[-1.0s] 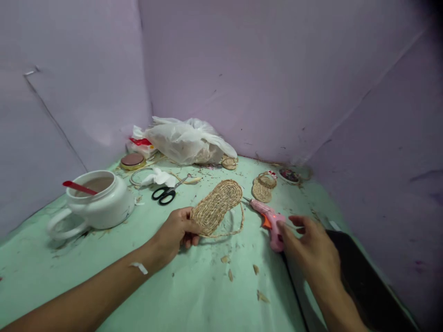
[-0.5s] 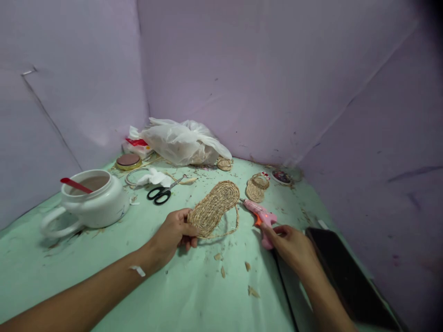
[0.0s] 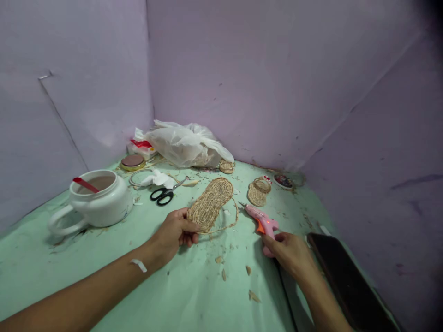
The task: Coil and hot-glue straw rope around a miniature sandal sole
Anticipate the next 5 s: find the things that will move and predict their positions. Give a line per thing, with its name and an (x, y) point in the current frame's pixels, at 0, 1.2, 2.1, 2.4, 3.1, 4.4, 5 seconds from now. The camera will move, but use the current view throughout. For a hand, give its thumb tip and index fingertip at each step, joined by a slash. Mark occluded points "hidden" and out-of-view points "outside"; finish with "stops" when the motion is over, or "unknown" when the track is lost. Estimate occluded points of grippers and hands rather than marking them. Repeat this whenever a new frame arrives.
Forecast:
pink hot glue gun: (264, 223) (265, 251) (254, 253) (254, 254) (255, 252) (261, 247) (265, 246)
right hand: (263, 237)/(271, 248) (259, 269)/(252, 274) (248, 272)/(242, 265) (248, 273)/(242, 266) (249, 270)/(246, 271) (253, 264)/(250, 269) (258, 263)/(253, 270)

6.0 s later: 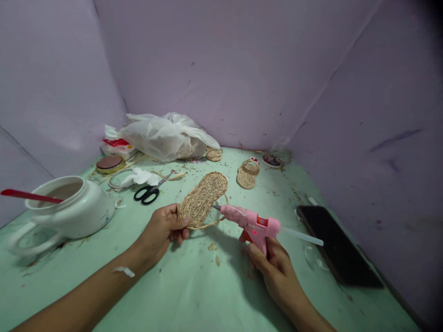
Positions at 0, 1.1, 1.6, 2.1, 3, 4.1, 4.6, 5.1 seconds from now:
woven straw sandal sole with loose rope end: (203, 198) (200, 197) (205, 206) (206, 209) (208, 223) (207, 222) stops
pink hot glue gun: (255, 225) (277, 198) (276, 205) stops
left hand: (196, 219)/(189, 217) (191, 218)/(186, 216) (197, 226)/(191, 224) (198, 228)/(193, 225) (196, 243)/(195, 246) (199, 247)/(192, 252) (196, 245)/(191, 251) (202, 250)/(195, 247)
right hand: (249, 241)/(250, 256) (271, 204)/(273, 211) (214, 241)/(215, 233) (213, 243)/(211, 250) (211, 260)/(207, 260) (212, 249)/(213, 254) (214, 239)/(214, 243) (216, 235)/(215, 237)

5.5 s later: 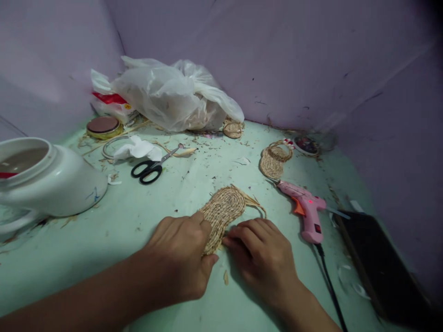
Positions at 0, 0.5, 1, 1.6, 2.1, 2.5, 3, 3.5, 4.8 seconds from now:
woven straw sandal sole with loose rope end: (219, 215) (222, 222) (226, 218) (227, 220) (226, 225) (224, 229) (224, 224) (222, 221) (216, 227)
left hand: (206, 253)/(203, 244) (197, 254)/(194, 252) (216, 243)/(221, 210) (215, 242)/(226, 206) (210, 247)/(229, 206) (212, 249)/(227, 226) (209, 246)/(222, 241) (211, 241)/(215, 244) (203, 245)/(211, 231)
right hand: (231, 236)/(230, 237) (237, 239)/(247, 254) (240, 239)/(246, 249) (237, 237)/(242, 247) (238, 247)/(233, 247) (228, 248)/(224, 251) (225, 245)/(221, 246) (224, 241)/(219, 241) (225, 243)/(223, 243)

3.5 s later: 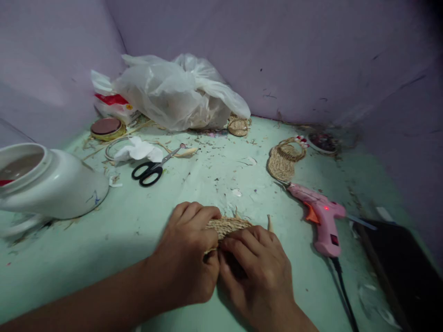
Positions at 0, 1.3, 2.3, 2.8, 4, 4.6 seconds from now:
woven straw sandal sole with loose rope end: (223, 228) (216, 234) (224, 230) (226, 229) (224, 223) (225, 229)
left hand: (210, 249)/(214, 253) (202, 254)/(211, 238) (213, 250)/(229, 239) (214, 247)/(226, 251) (214, 243)/(225, 236) (210, 241)/(223, 236)
right hand: (224, 251)/(219, 250) (225, 253)/(224, 252) (225, 253)/(225, 255) (227, 251)/(224, 254) (226, 247)/(219, 239) (224, 250)/(221, 237)

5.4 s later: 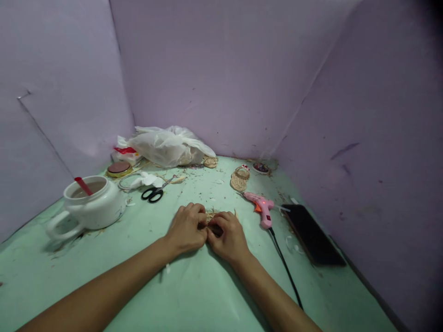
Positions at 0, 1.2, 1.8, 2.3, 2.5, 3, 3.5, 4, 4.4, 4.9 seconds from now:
woven straw sandal sole with loose rope end: (210, 218) (208, 219) (208, 217) (209, 220) (207, 224) (206, 224) (204, 219) (204, 205) (211, 200) (220, 216)
left hand: (204, 228)/(206, 230) (204, 230)/(209, 228) (204, 228)/(206, 232) (207, 230)/(208, 231) (194, 203)/(195, 205) (188, 214)/(189, 216) (192, 208)/(191, 206) (179, 181)/(191, 184) (211, 219)/(212, 218) (210, 227)/(209, 229)
right hand: (211, 230)/(207, 228) (211, 232)/(207, 226) (210, 230)/(207, 227) (210, 231)/(206, 227) (234, 211)/(230, 209) (238, 214)/(239, 211) (225, 221)/(225, 215) (211, 225)/(213, 228) (215, 221)/(216, 222) (240, 206)/(235, 199)

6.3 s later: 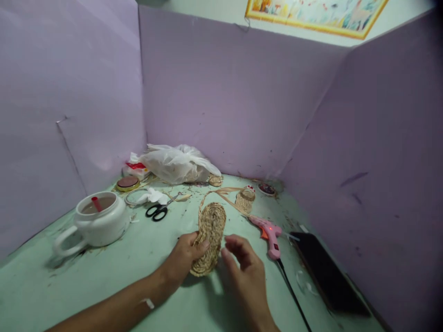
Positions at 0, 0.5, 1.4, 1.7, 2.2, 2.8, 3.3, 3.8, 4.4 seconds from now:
woven straw sandal sole with loose rope end: (209, 238) (219, 253) (217, 244) (211, 240) (208, 234) stops
pink hot glue gun: (269, 231) (269, 231) (269, 231) (269, 231) (273, 235) (257, 242) (247, 247) (244, 250) (242, 251)
left hand: (216, 243)/(215, 247) (211, 233)/(229, 255) (215, 249)/(212, 249) (210, 242)/(208, 244) (207, 239)/(206, 240) (202, 232)/(201, 242) (200, 232)/(195, 247) stops
right hand: (221, 249)/(223, 243) (231, 244)/(227, 237) (228, 245)/(230, 234) (277, 243)/(282, 252) (271, 245)/(274, 251) (252, 264)/(247, 253) (245, 268)/(241, 250) (243, 271)/(239, 257) (245, 274)/(240, 268)

